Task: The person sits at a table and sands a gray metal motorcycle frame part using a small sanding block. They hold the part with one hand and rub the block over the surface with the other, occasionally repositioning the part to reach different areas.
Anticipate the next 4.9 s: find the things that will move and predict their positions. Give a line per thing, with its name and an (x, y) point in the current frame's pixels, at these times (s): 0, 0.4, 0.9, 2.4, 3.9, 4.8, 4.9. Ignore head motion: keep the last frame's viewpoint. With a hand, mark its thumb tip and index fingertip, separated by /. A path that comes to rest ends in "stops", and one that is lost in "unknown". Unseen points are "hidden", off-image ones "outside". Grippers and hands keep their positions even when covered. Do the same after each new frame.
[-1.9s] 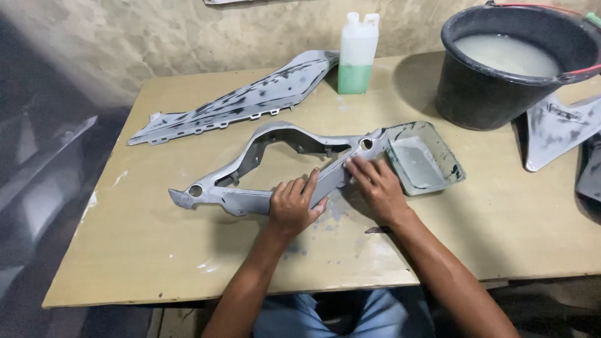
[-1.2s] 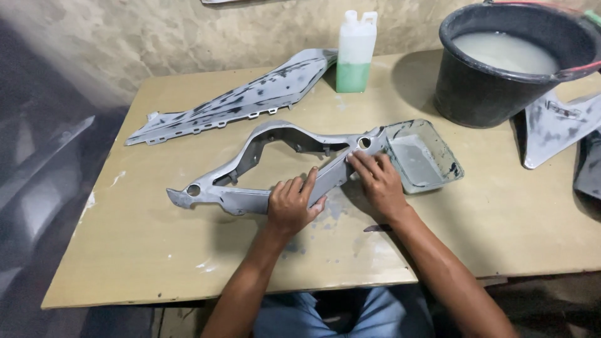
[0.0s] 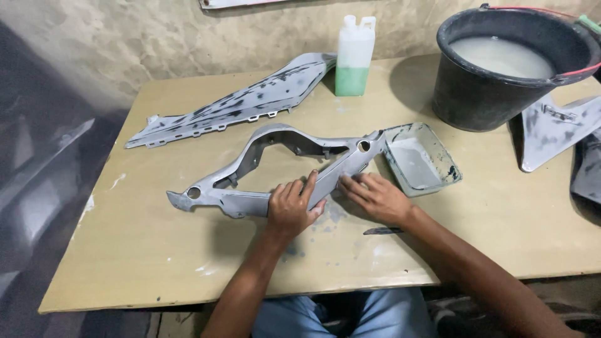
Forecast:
small sanding block: (343, 181) (343, 175) (351, 163) (344, 177) (344, 178) (344, 171) (347, 168)
right hand: (349, 196)/(344, 188) (348, 187)/(342, 180) (355, 174)/(348, 166) (350, 190)/(341, 180) (345, 194)/(340, 185) (343, 186)/(340, 176) (352, 181)/(345, 172)

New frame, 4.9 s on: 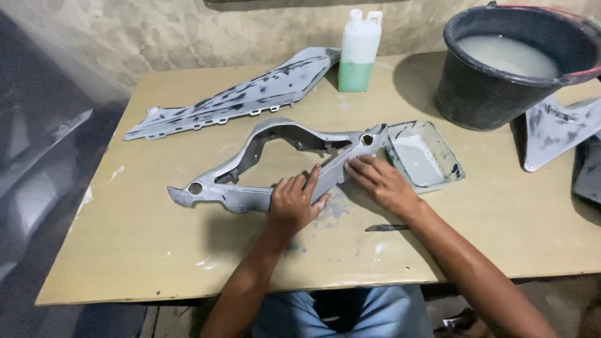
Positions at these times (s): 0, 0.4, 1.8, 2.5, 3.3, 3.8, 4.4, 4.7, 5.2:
small sanding block: (349, 164) (347, 172) (356, 148) (363, 141) (360, 143) (357, 150) (357, 152) (358, 152) (361, 154)
left hand: (330, 194)/(320, 167) (330, 196)/(320, 166) (330, 190)/(316, 165) (329, 193)/(318, 168) (331, 192)/(319, 167) (329, 192)/(318, 167) (326, 186)/(316, 166) (326, 178)/(316, 170) (338, 183)/(332, 137)
right hand: (354, 177)/(347, 169) (353, 187)/(347, 178) (335, 179)/(351, 148) (340, 177)/(358, 144) (339, 178)/(354, 144) (340, 186)/(352, 153) (346, 184)/(350, 154) (351, 181)/(352, 154) (352, 182)/(354, 154)

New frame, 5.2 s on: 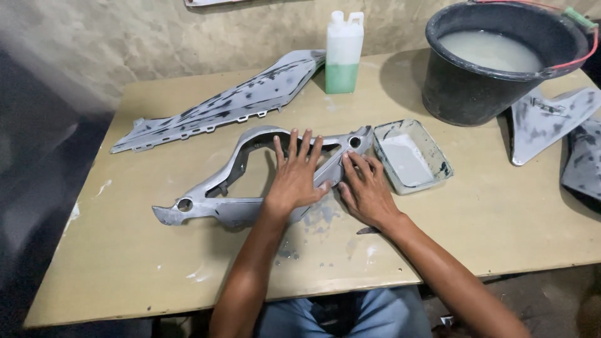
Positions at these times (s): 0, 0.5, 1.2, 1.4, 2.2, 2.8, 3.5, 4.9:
small sanding block: (348, 156) (346, 157) (339, 167) (338, 170) (340, 174) (332, 186) stops
left hand: (327, 186)/(319, 140) (326, 173)/(325, 146) (318, 168)/(322, 145) (318, 170)/(323, 147) (314, 175)/(322, 153) stops
right hand: (341, 184)/(341, 156) (342, 188)/(339, 159) (342, 197)/(337, 170) (341, 200)/(334, 173) (345, 186)/(337, 177) (338, 202)/(334, 193) stops

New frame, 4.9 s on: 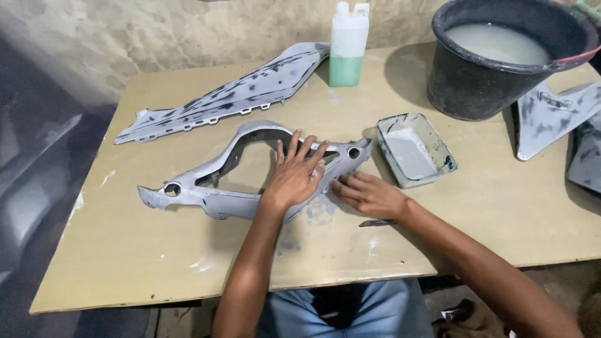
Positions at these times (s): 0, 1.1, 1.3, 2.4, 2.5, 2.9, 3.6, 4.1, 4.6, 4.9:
small sanding block: (335, 183) (341, 167) (335, 184) (339, 172) (337, 175) (335, 185) (335, 183) (340, 169) (334, 186) (334, 185)
right hand: (339, 194)/(336, 191) (341, 185)/(337, 174) (338, 197)/(334, 190) (341, 185)/(336, 176) (340, 189)/(336, 179) (337, 197)/(332, 189) (338, 194)/(333, 187) (342, 181)/(336, 172) (337, 197)/(332, 191) (337, 198)/(331, 191)

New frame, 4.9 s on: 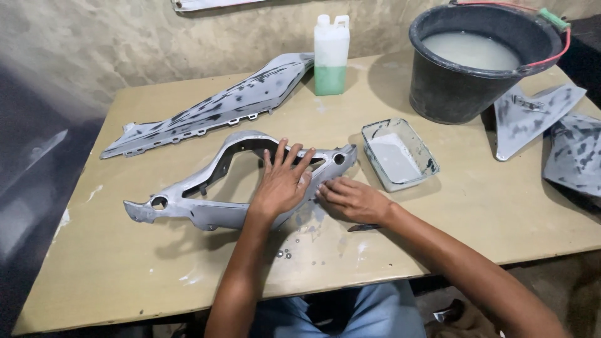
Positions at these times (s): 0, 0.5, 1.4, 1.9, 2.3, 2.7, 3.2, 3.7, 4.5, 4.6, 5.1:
small sanding block: (321, 190) (328, 175) (320, 194) (327, 172) (327, 175) (322, 183) (321, 186) (325, 179) (318, 194) (320, 187) (324, 180)
right hand: (324, 201)/(319, 196) (331, 184)/(323, 178) (324, 203)/(320, 200) (333, 181)/(325, 176) (329, 183)/(324, 177) (324, 195)/(319, 188) (328, 199)/(319, 193) (330, 193)/(322, 185) (322, 209)/(316, 203) (325, 201)/(317, 195) (326, 196)/(320, 186)

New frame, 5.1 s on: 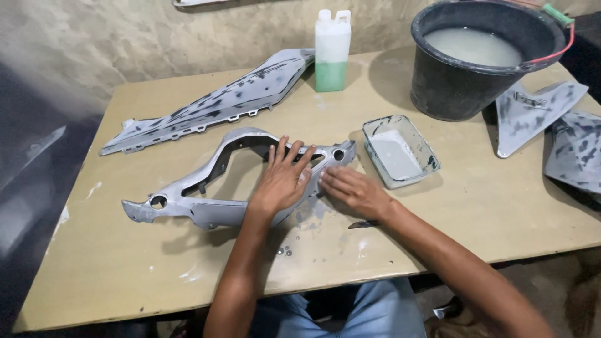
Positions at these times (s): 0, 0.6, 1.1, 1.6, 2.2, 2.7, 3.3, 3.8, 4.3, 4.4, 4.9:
gray motorcycle handlebar cover with two round holes: (238, 212) (238, 211) (237, 213) (238, 212) (238, 213) (239, 213) (238, 212) (238, 212) (239, 212) (238, 213) (250, 207)
small sanding block: (324, 177) (325, 172) (319, 189) (324, 174) (323, 179) (321, 185) (321, 178) (320, 187) (341, 157) (368, 140) (390, 153)
left hand: (306, 171)/(314, 149) (307, 171)/(314, 149) (305, 171)/(310, 147) (305, 171)/(310, 148) (306, 172)/(311, 149) (307, 172)/(312, 148) (306, 171)/(312, 147) (306, 171)/(311, 147) (308, 173)/(311, 149) (307, 171)/(311, 149) (322, 174)/(327, 149)
right hand: (326, 192)/(320, 182) (329, 184)/(322, 177) (324, 200)/(317, 196) (327, 188)/(320, 179) (326, 194)/(318, 186) (323, 198)/(317, 192) (323, 191)/(319, 183) (324, 200)/(317, 194) (348, 165)/(342, 157) (369, 140)/(364, 133) (392, 159)/(388, 153)

